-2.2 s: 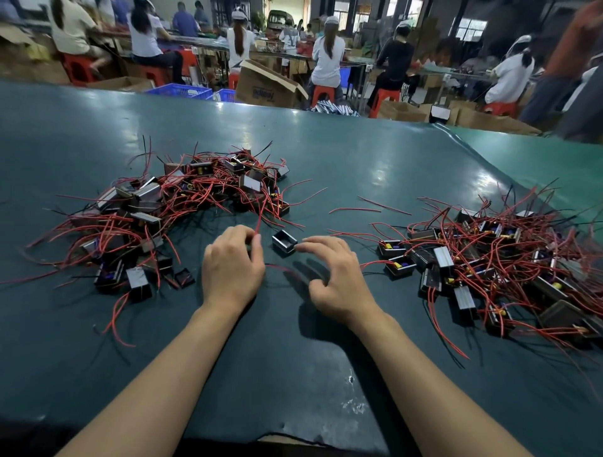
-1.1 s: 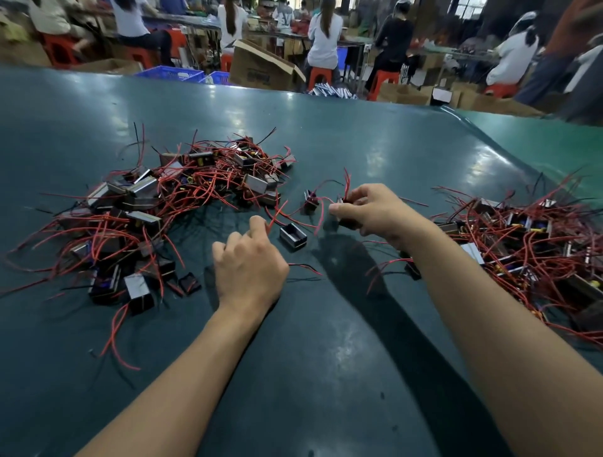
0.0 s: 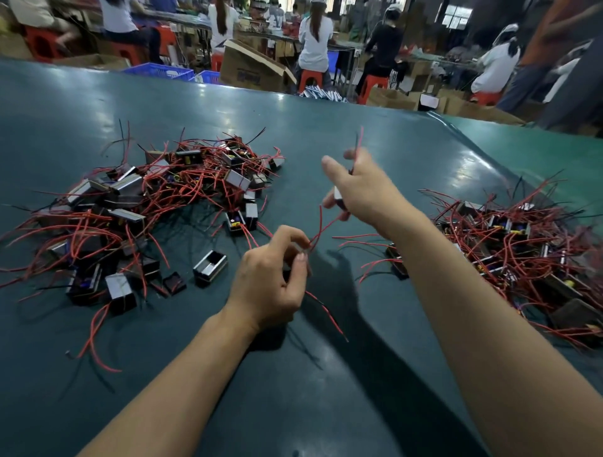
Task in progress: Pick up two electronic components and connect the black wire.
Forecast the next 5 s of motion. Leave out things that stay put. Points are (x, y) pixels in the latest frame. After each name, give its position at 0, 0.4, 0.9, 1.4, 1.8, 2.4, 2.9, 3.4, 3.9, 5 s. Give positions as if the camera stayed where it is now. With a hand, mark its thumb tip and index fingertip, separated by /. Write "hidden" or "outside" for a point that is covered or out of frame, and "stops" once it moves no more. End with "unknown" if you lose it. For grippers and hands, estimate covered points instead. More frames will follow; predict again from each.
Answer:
black component with red and black wires: hidden (282, 265) (291, 298) (276, 291) hidden hidden hidden (326, 255) hidden (326, 263)
black component with red and black wires: (340, 197) (342, 268) (349, 264) (356, 261) (355, 293) (327, 305) (314, 295) (315, 282) (312, 287) (311, 286)
left hand: (303, 254)/(308, 244) (296, 249)/(304, 232) (276, 233)/(277, 212) (281, 278)/(307, 268) (307, 259)/(307, 253) (311, 215)/(308, 208) (334, 234)/(337, 233) (330, 234)/(335, 236) (332, 234)/(332, 239) (332, 239)/(335, 228)
right hand: (321, 158)/(338, 156) (315, 264)/(332, 247) (299, 265)/(309, 250) (363, 236)/(364, 233) (350, 236)/(355, 239) (337, 244)/(339, 230) (335, 243)/(345, 239) (342, 249)/(354, 239) (337, 235)/(330, 234) (341, 234)/(343, 230)

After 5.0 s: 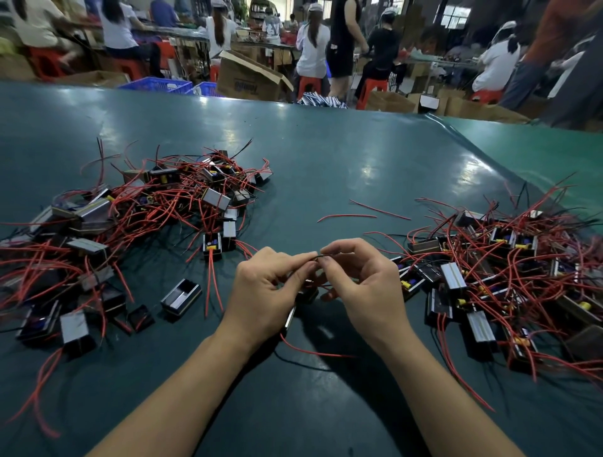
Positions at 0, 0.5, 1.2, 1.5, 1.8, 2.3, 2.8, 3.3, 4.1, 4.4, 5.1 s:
black component with red and black wires: (306, 291) (299, 285) (295, 287) (288, 285) (279, 282) (277, 279) (280, 285) (281, 285) (285, 285) (279, 281) (271, 283)
left hand: (312, 264)/(316, 251) (303, 257)/(306, 254) (306, 261)/(310, 255) (308, 263)/(311, 255) (307, 262)/(310, 261) (303, 259)/(304, 259) (308, 265)/(309, 266) (311, 266)/(310, 270) (313, 266)/(314, 268) (295, 257)/(295, 259) (297, 260)/(299, 263)
right hand: (322, 258)/(322, 255) (327, 252)/(330, 265) (336, 262)/(342, 265) (337, 256)/(344, 266) (331, 257)/(339, 275) (326, 263)/(326, 271) (326, 277)/(336, 282) (331, 269)/(340, 276) (338, 261)/(340, 270) (348, 247)/(345, 244) (363, 251)/(365, 254)

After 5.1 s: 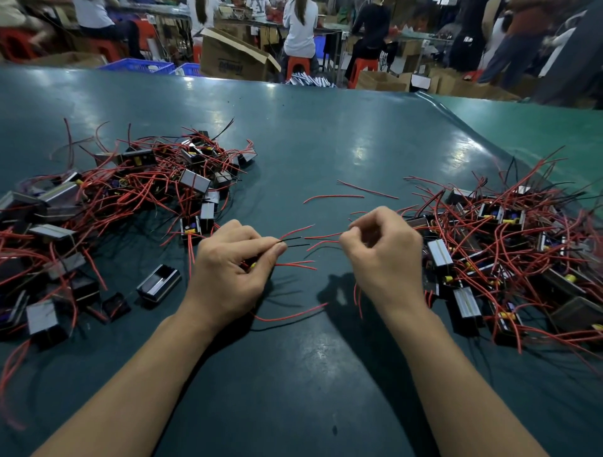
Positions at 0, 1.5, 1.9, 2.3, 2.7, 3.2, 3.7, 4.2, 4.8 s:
black component with red and black wires: (253, 266) (261, 265) (260, 265) (260, 264) (277, 275) (279, 275) (278, 273) (264, 267) (264, 267)
left hand: (280, 241)/(282, 245) (286, 240)/(289, 244) (285, 241)/(288, 243) (281, 237)/(286, 241) (287, 242)/(297, 229) (290, 239)/(293, 238) (287, 238)/(290, 239) (287, 244)/(291, 245) (290, 247)/(293, 249)
right hand: (348, 230)/(351, 233) (316, 235)/(318, 244) (318, 236)/(321, 243) (319, 233)/(323, 238) (308, 234)/(309, 237) (311, 230)/(309, 236) (306, 234)/(308, 239) (305, 236)/(306, 241) (306, 241)/(317, 253)

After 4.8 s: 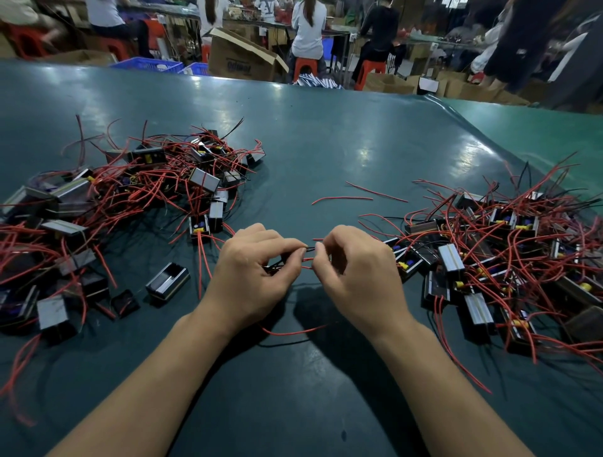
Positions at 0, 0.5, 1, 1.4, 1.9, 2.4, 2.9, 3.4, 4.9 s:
black component with red and black wires: (274, 268) (273, 267) (278, 269) (268, 266) (270, 267) (287, 276) (285, 272) (287, 272) (282, 268)
black component with red and black wires: hidden hidden hidden hidden hidden (270, 314) (264, 312) (265, 310) (259, 306)
left hand: (300, 248)/(303, 250) (298, 248)/(303, 251) (305, 251)/(308, 253) (293, 241)/(296, 242) (299, 244)/(302, 244) (296, 236)/(302, 235) (285, 232)/(288, 219) (293, 239)/(297, 234) (281, 227)/(279, 208)
right hand: (316, 242)/(327, 254) (318, 245)/(318, 242) (320, 249)/(328, 260) (305, 247)/(310, 254) (318, 242)/(316, 243) (349, 213)/(345, 235) (337, 231)/(334, 235) (338, 225)/(328, 234) (324, 234)/(323, 243)

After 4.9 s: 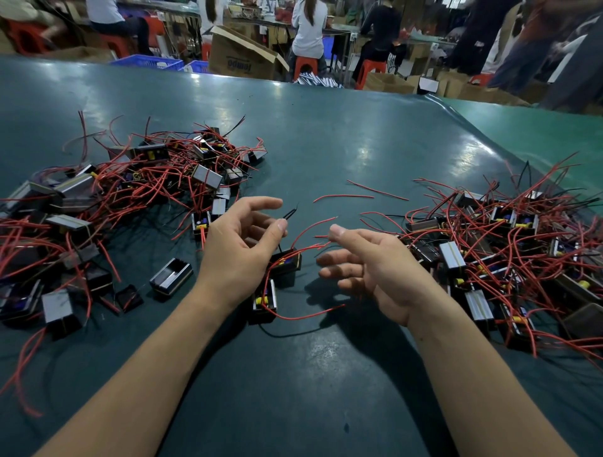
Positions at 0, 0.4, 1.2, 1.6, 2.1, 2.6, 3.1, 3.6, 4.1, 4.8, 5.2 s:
black component with red and black wires: (263, 301) (250, 297) (256, 297) (293, 291) (303, 294) (309, 293) (303, 293) (301, 295) (306, 303) (290, 306) (291, 305)
left hand: (284, 222)/(282, 204) (274, 219)/(271, 205) (274, 217)/(272, 206) (268, 213)/(264, 204) (276, 219)/(270, 204) (278, 220)/(271, 205) (276, 220)/(269, 204) (276, 219)/(270, 203) (284, 233)/(299, 226) (300, 235)/(305, 236) (302, 239)/(310, 237)
right hand: (327, 230)/(326, 239) (318, 263)/(310, 229) (310, 240)/(312, 243) (338, 223)/(338, 231) (344, 216)/(345, 224) (342, 222)/(339, 216) (349, 220)/(348, 217) (351, 222)/(337, 212) (329, 238)/(332, 223) (334, 236)/(334, 226) (333, 246)/(335, 245)

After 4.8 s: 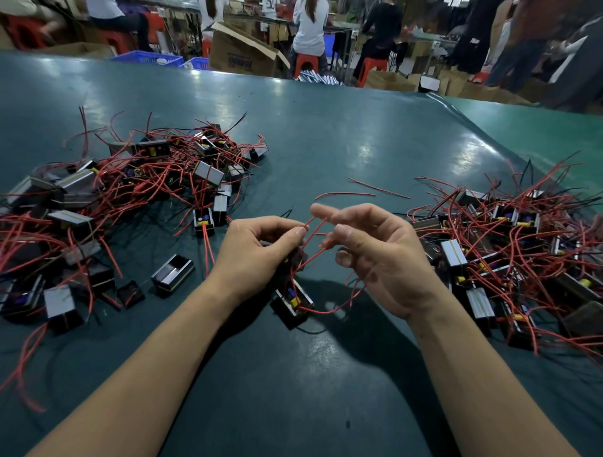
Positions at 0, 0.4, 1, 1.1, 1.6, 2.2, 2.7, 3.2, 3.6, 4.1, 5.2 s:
black component with red and black wires: (293, 259) (295, 261) (284, 252) (284, 253) (286, 256) (282, 253) (278, 249) (281, 252) (279, 249) (278, 256) (282, 256)
black component with red and black wires: (292, 302) (293, 302) (287, 313) (286, 315) (290, 313) (291, 308) (291, 305) (289, 305) (289, 302) (284, 309) (286, 310)
left hand: (302, 231)/(307, 233) (304, 236)/(312, 234) (306, 237)/(314, 237) (315, 239)/(319, 237) (326, 244)/(325, 240) (312, 239)/(317, 238) (310, 233)/(313, 239) (310, 236)/(318, 234) (306, 236)/(313, 238) (308, 243)/(317, 242) (311, 242)/(319, 245)
right hand: (337, 233)/(336, 223) (334, 243)/(337, 242) (331, 230)/(332, 230) (327, 231)/(329, 231) (331, 226)/(338, 219) (319, 241)/(318, 238) (328, 229)/(330, 228) (326, 227)/(326, 230) (329, 230)/(328, 226) (327, 234)/(323, 240) (330, 233)/(343, 252)

